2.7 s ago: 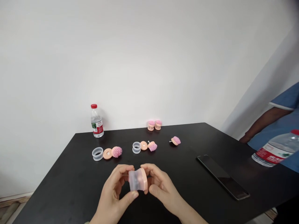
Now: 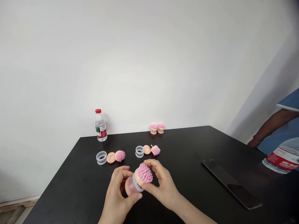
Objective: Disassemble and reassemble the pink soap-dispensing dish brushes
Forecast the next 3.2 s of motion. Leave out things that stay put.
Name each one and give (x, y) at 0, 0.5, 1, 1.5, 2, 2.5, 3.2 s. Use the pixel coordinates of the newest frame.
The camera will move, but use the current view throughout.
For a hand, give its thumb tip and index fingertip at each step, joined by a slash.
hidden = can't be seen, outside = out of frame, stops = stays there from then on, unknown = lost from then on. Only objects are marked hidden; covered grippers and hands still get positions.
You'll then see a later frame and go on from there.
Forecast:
pink bristle brush head: (144, 175) (143, 181) (146, 192) (147, 196) (146, 186) (139, 203) (145, 182)
clear plastic brush reservoir: (135, 184) (134, 186) (135, 191) (136, 198) (135, 187) (132, 204) (135, 186)
peach round brush cap: (129, 187) (128, 189) (128, 192) (131, 202) (129, 189) (126, 206) (129, 190)
left hand: (143, 191)/(133, 179) (141, 192)/(135, 180) (143, 198)/(142, 187) (141, 194)/(143, 195) (144, 196)/(140, 182) (138, 180)/(140, 201) (145, 196)/(139, 180)
right hand: (141, 184)/(143, 165) (142, 196)/(140, 169) (146, 198)/(141, 190) (148, 214)/(142, 192) (143, 200)/(140, 183) (148, 206)/(138, 211) (141, 190)/(141, 179)

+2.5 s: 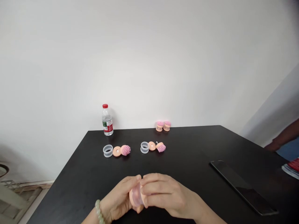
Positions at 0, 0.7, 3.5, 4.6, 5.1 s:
pink bristle brush head: (145, 195) (150, 176) (151, 124) stops
clear plastic brush reservoir: (137, 195) (140, 180) (151, 128) stops
peach round brush cap: (131, 197) (134, 182) (151, 130) stops
pink bristle brush head: (161, 147) (161, 147) (159, 147) (170, 146) (157, 169)
clear plastic brush reservoir: (144, 147) (144, 147) (144, 147) (147, 147) (136, 172)
left hand: (144, 174)/(145, 194) (150, 189)/(144, 174) (140, 177)/(137, 167) (149, 151)/(148, 145) (139, 175)/(138, 161)
right hand: (153, 199)/(143, 202) (146, 184)/(146, 173) (155, 153)/(155, 141) (166, 146)/(168, 140) (156, 175)/(153, 162)

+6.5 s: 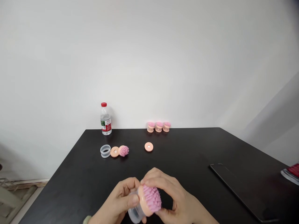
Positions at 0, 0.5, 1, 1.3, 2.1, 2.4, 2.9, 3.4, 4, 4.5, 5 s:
pink bristle brush head: (150, 200) (147, 187) (146, 183) (147, 185) (147, 186) (152, 195) (137, 172) (127, 172) (124, 176) (124, 180) (124, 181)
clear plastic brush reservoir: (136, 207) (133, 190) (133, 187) (134, 187) (135, 189) (140, 196) (131, 184) (138, 179) (135, 175) (134, 179) (133, 182)
peach round brush cap: (149, 147) (149, 147) (149, 147) (149, 147) (149, 147) (149, 147) (149, 147) (149, 154) (145, 174) (143, 178) (144, 181)
left hand: (141, 197)/(144, 198) (146, 202)/(138, 181) (146, 197)/(138, 177) (147, 199)/(138, 177) (145, 198)/(140, 177) (141, 206)/(151, 201) (137, 179)/(138, 166) (133, 175)/(132, 167) (131, 177)/(133, 167) (131, 181)/(134, 171) (131, 183)/(135, 175)
right hand: (156, 208)/(144, 187) outside/(142, 165) (146, 209)/(144, 164) (150, 213)/(145, 161) (143, 189)/(143, 171) (142, 175)/(144, 192) (151, 156)/(150, 147) (148, 155)/(144, 150) (139, 191)/(140, 168) (147, 190)/(141, 170) (148, 197)/(142, 171)

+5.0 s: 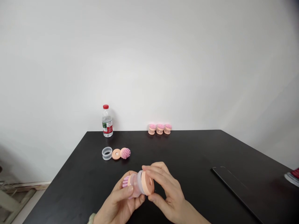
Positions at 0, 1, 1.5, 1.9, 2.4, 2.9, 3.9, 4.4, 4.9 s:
pink bristle brush head: (127, 184) (128, 184) (131, 186) (133, 186) (132, 184) (132, 187) (142, 130) (144, 127) (144, 127)
clear plastic brush reservoir: (136, 185) (137, 186) (140, 188) (143, 184) (141, 182) (141, 181) (142, 134) (143, 131) (143, 131)
peach round brush cap: (148, 183) (147, 184) (150, 186) (150, 183) (148, 180) (147, 177) (142, 136) (143, 133) (143, 133)
left hand: (135, 185)/(138, 177) (137, 185)/(137, 183) (142, 192)/(139, 188) (147, 199)/(140, 181) (146, 195)/(138, 180) (146, 193)/(137, 181) unknown
right hand: (153, 200)/(145, 173) (152, 196)/(143, 173) (154, 199)/(143, 178) (154, 211)/(145, 166) (149, 200)/(144, 168) (145, 184)/(142, 173) (142, 134)/(143, 131) (144, 131)/(147, 129) (121, 165)/(121, 146)

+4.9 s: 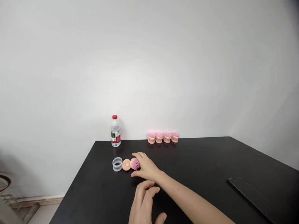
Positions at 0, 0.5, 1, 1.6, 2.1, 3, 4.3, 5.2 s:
pink bristle brush head: (135, 164) (146, 166) (150, 182) (157, 184) (159, 189) (161, 203) (156, 192) (157, 203)
clear plastic brush reservoir: (117, 164) (117, 164) (114, 162) (141, 185) (143, 188) (144, 198) (142, 192) (143, 198)
left hand: (156, 212)/(160, 191) (121, 166)/(116, 155) (119, 162)/(115, 158) (153, 196)/(147, 174) (156, 198)/(150, 180) (147, 184)/(151, 195) (146, 183)/(150, 184) (161, 223)/(152, 198)
right hand: (132, 177)/(131, 156) (143, 170)/(142, 161) (146, 190)/(145, 172) (155, 193)/(154, 178) (158, 207)/(153, 179) (159, 204)/(154, 198) (152, 213)/(152, 177) (152, 176)/(149, 168)

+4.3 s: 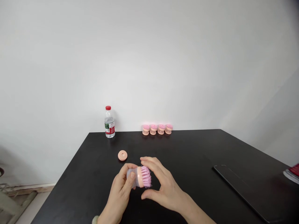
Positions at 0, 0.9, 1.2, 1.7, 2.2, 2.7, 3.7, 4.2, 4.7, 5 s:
pink bristle brush head: (144, 177) (145, 186) (143, 202) (122, 172) (126, 173) (126, 176) (127, 177) (127, 179) (132, 181) (129, 175)
clear plastic brush reservoir: (132, 178) (132, 184) (149, 221) (134, 176) (136, 172) (137, 176) (138, 177) (139, 180) (143, 179) (139, 173)
peach round brush cap: (122, 155) (122, 155) (122, 155) (137, 154) (147, 173) (147, 176) (148, 179) (148, 181) (150, 179) (146, 172)
left hand: (135, 169)/(139, 170) (146, 203)/(140, 182) outside/(156, 190) (130, 183)/(129, 162) (136, 181)/(132, 162) (138, 188)/(132, 167) (139, 188)/(134, 169) (140, 194)/(134, 171) (145, 194)/(138, 172) (143, 184)/(135, 167)
right hand: (139, 195)/(141, 164) (142, 164)/(140, 156) (127, 164)/(125, 150) (136, 158)/(134, 151) (145, 188)/(143, 164) (145, 196)/(142, 167) (145, 193)/(143, 170) (146, 196)/(144, 173) (161, 183)/(142, 171) (143, 184)/(142, 159)

